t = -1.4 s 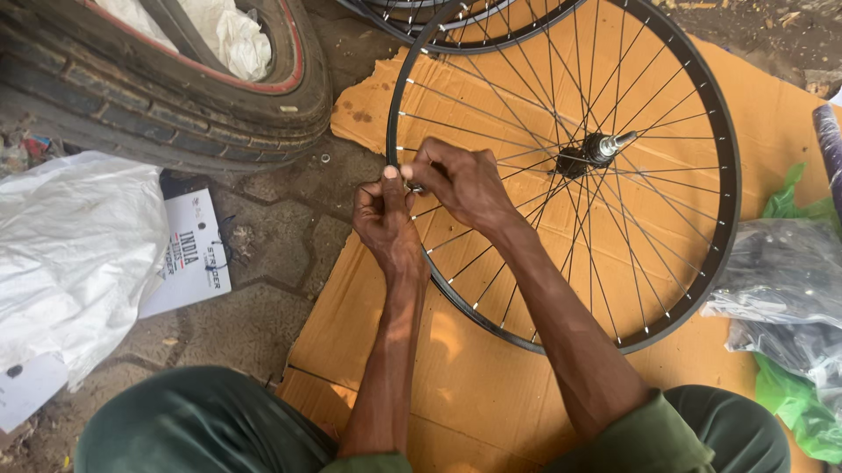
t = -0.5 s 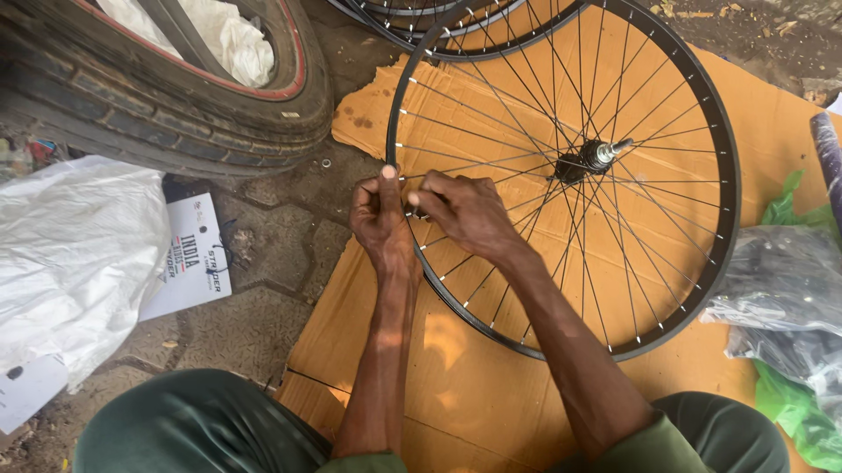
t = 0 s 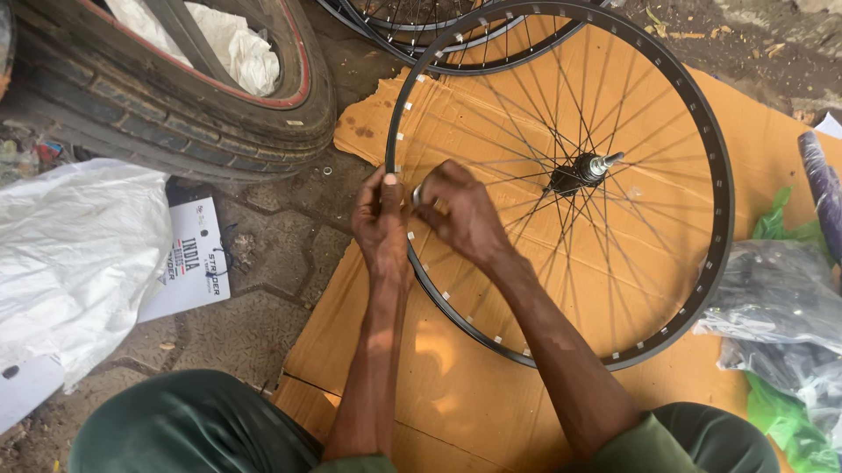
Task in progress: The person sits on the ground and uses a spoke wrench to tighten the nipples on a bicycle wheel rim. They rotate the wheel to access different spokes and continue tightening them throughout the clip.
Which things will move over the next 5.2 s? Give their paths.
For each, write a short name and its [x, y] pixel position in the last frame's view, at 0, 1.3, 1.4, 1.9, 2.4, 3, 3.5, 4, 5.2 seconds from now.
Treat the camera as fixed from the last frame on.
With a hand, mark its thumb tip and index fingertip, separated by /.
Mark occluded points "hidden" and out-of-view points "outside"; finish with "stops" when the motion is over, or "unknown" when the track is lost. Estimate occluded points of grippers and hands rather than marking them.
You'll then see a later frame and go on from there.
black spoked bicycle wheel: [562, 181] [556, 177] [558, 177] [556, 178] [563, 178] outside outside outside outside
black spoked bicycle wheel: [474, 29] [474, 29] [474, 29] [474, 29] [474, 29] [474, 29] [474, 29] [474, 29] [598, 117]
round silver spoke wrench: [420, 196] [422, 196] [421, 194] [414, 200] [467, 211] hidden hidden outside [535, 182]
left hand: [390, 180]/[394, 174] [386, 176]/[395, 174] [387, 176]/[400, 178] [386, 182]/[397, 180] [408, 172]/[405, 168] [652, 231]/[656, 167] [465, 153]/[461, 149] [360, 196]/[354, 189] [379, 154]/[393, 151]
right hand: [415, 214]/[425, 207] [423, 216]/[423, 186] [411, 209]/[412, 185] [405, 201]/[421, 207] [466, 222]/[467, 217] outside [821, 89]/outside outside [525, 183]/[535, 172]

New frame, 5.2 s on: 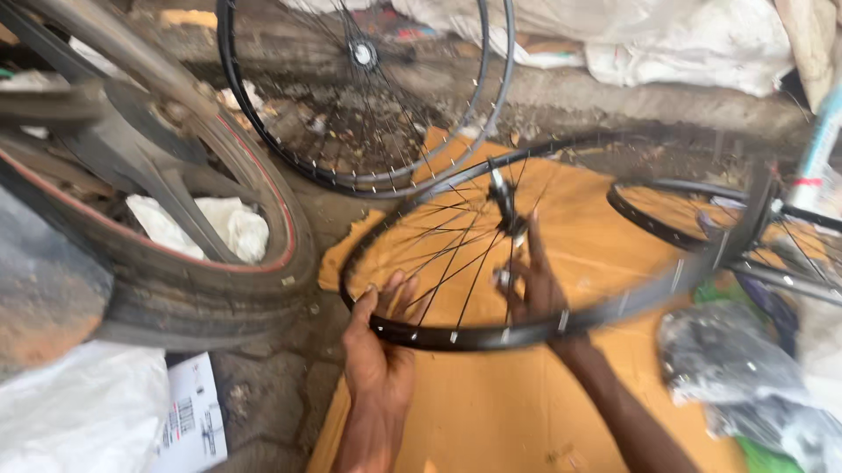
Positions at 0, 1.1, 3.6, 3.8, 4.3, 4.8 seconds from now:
black spoked bicycle wheel: [533, 239] [531, 304] [522, 306] [523, 305] [519, 314] [521, 316]
round silver spoke wrench: [504, 279] [600, 457] hidden hidden [540, 433] [549, 341]
left hand: [366, 290]/[377, 281] [356, 317]/[362, 330] [358, 312]/[356, 299] [359, 308]/[359, 300] [343, 317]/[350, 309] [358, 307]/[349, 307]
right hand: [496, 282]/[503, 270] [590, 450]/[599, 448] outside [694, 369]/[713, 369] [531, 434]/[544, 427] [541, 355]/[552, 345]

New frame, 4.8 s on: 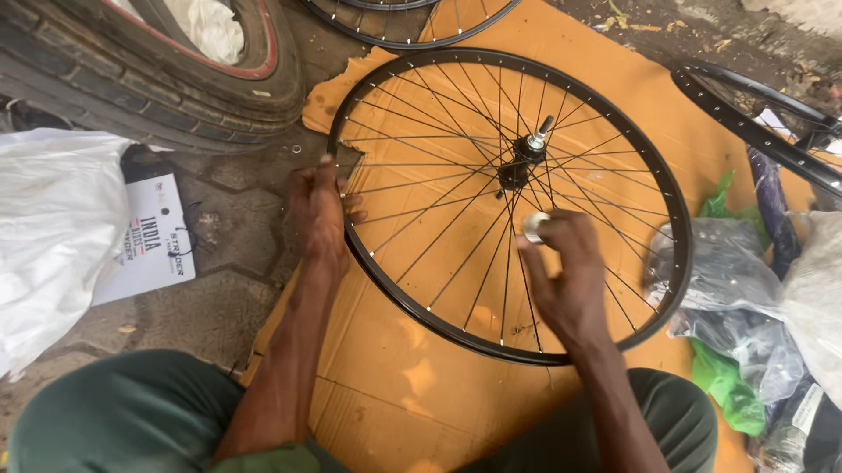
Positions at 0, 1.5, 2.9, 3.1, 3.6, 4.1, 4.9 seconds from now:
black spoked bicycle wheel: [510, 200] [498, 187] stops
round silver spoke wrench: [535, 227] [402, 158] [359, 153] [367, 163] [364, 162] [362, 164] [364, 127]
left hand: [331, 164]/[322, 167] [331, 141]/[340, 174] [332, 141]/[342, 169] [335, 142]/[340, 171] [332, 140]/[337, 165] [332, 142]/[342, 141] [360, 145]/[348, 113]
right hand: [523, 241]/[538, 232] [393, 177]/[398, 145] [354, 172]/[366, 147] [372, 173]/[380, 154] [366, 177]/[373, 154] [361, 180]/[372, 161] [364, 142]/[354, 116]

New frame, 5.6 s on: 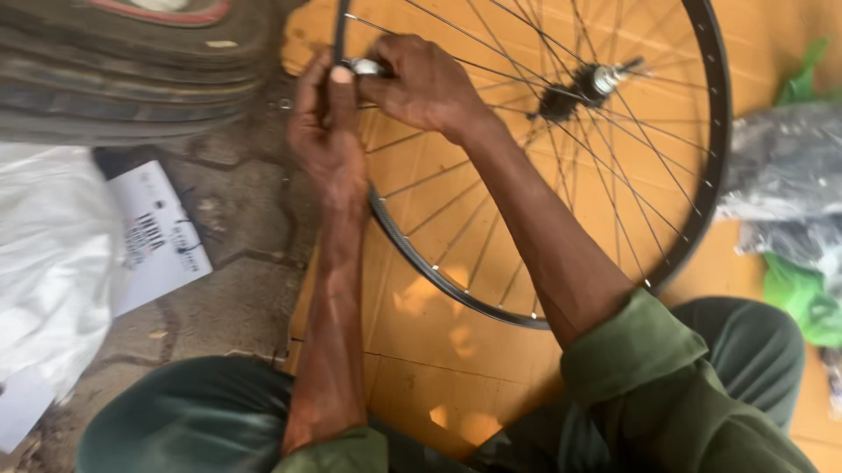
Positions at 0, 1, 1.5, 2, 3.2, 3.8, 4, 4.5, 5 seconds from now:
right hand: [363, 88]/[375, 73] [374, 94]/[386, 82] [375, 100]/[387, 89] [372, 90]/[381, 79] [371, 91]/[384, 72] [368, 84]/[381, 68] [368, 96]/[380, 79] stops

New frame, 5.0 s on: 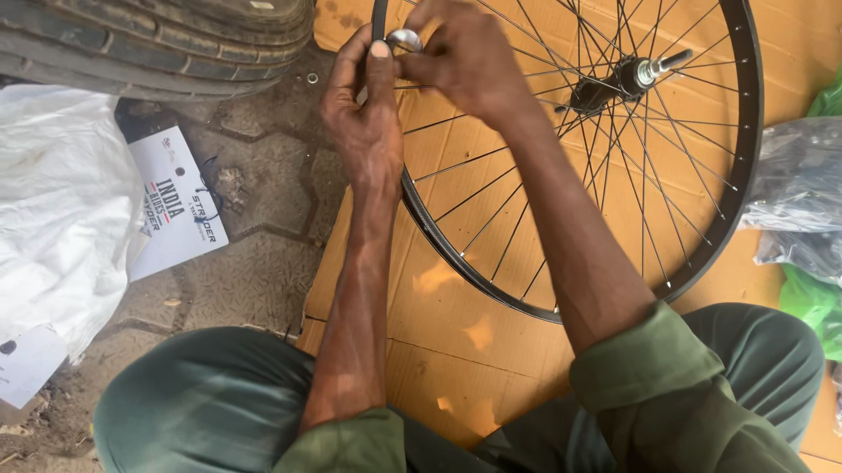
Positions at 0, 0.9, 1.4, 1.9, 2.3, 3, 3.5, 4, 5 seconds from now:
round silver spoke wrench: [404, 41] [400, 43] [398, 41] [420, 57] [407, 133] [400, 49] [393, 44] [395, 37] [399, 47]
left hand: [380, 54]/[375, 29] [363, 45]/[371, 29] [361, 43]/[373, 30] [365, 41]/[378, 26] [363, 36]/[374, 21] [360, 50]/[371, 32] stops
right hand: [396, 67]/[411, 51] [396, 62]/[406, 44] [398, 59]/[413, 35] [414, 88]/[426, 46] [418, 145]/[392, 111] [410, 73]/[418, 55] [392, 73]/[403, 49] [384, 54]/[399, 24] [398, 83]/[409, 47]

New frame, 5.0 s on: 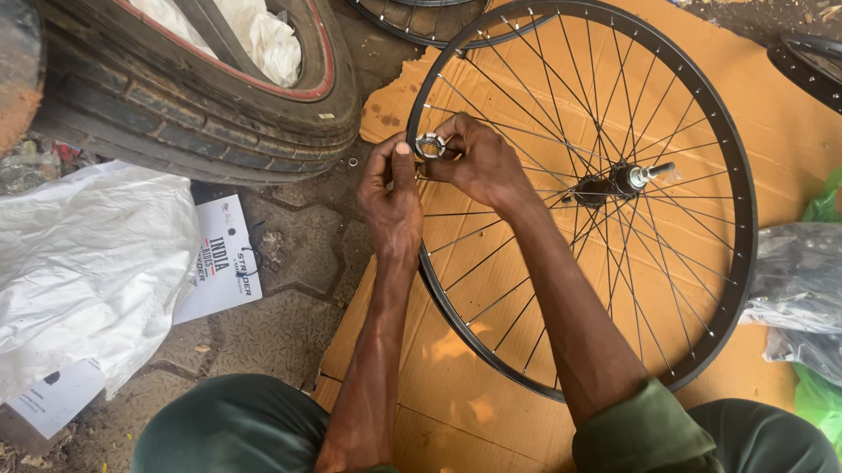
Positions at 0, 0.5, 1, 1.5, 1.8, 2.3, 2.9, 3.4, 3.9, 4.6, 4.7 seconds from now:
round silver spoke wrench: [430, 146] [428, 143] [428, 173] [431, 176] [430, 171] [431, 172] [446, 138] [423, 164] stops
left hand: [401, 148]/[408, 140] [399, 146]/[408, 137] [399, 144]/[402, 178] [397, 145]/[400, 179] [395, 143]/[397, 182] [399, 143]/[402, 180] [402, 143]/[415, 152] [398, 140]/[407, 168] stops
right hand: [427, 173]/[438, 145] [428, 155]/[442, 144] [432, 191]/[435, 153] [432, 187]/[448, 164] [421, 186]/[435, 162] [429, 184]/[448, 162] [437, 142]/[448, 130] [424, 180]/[417, 155] [422, 177]/[435, 164] [422, 186]/[437, 173] [421, 188]/[434, 170]

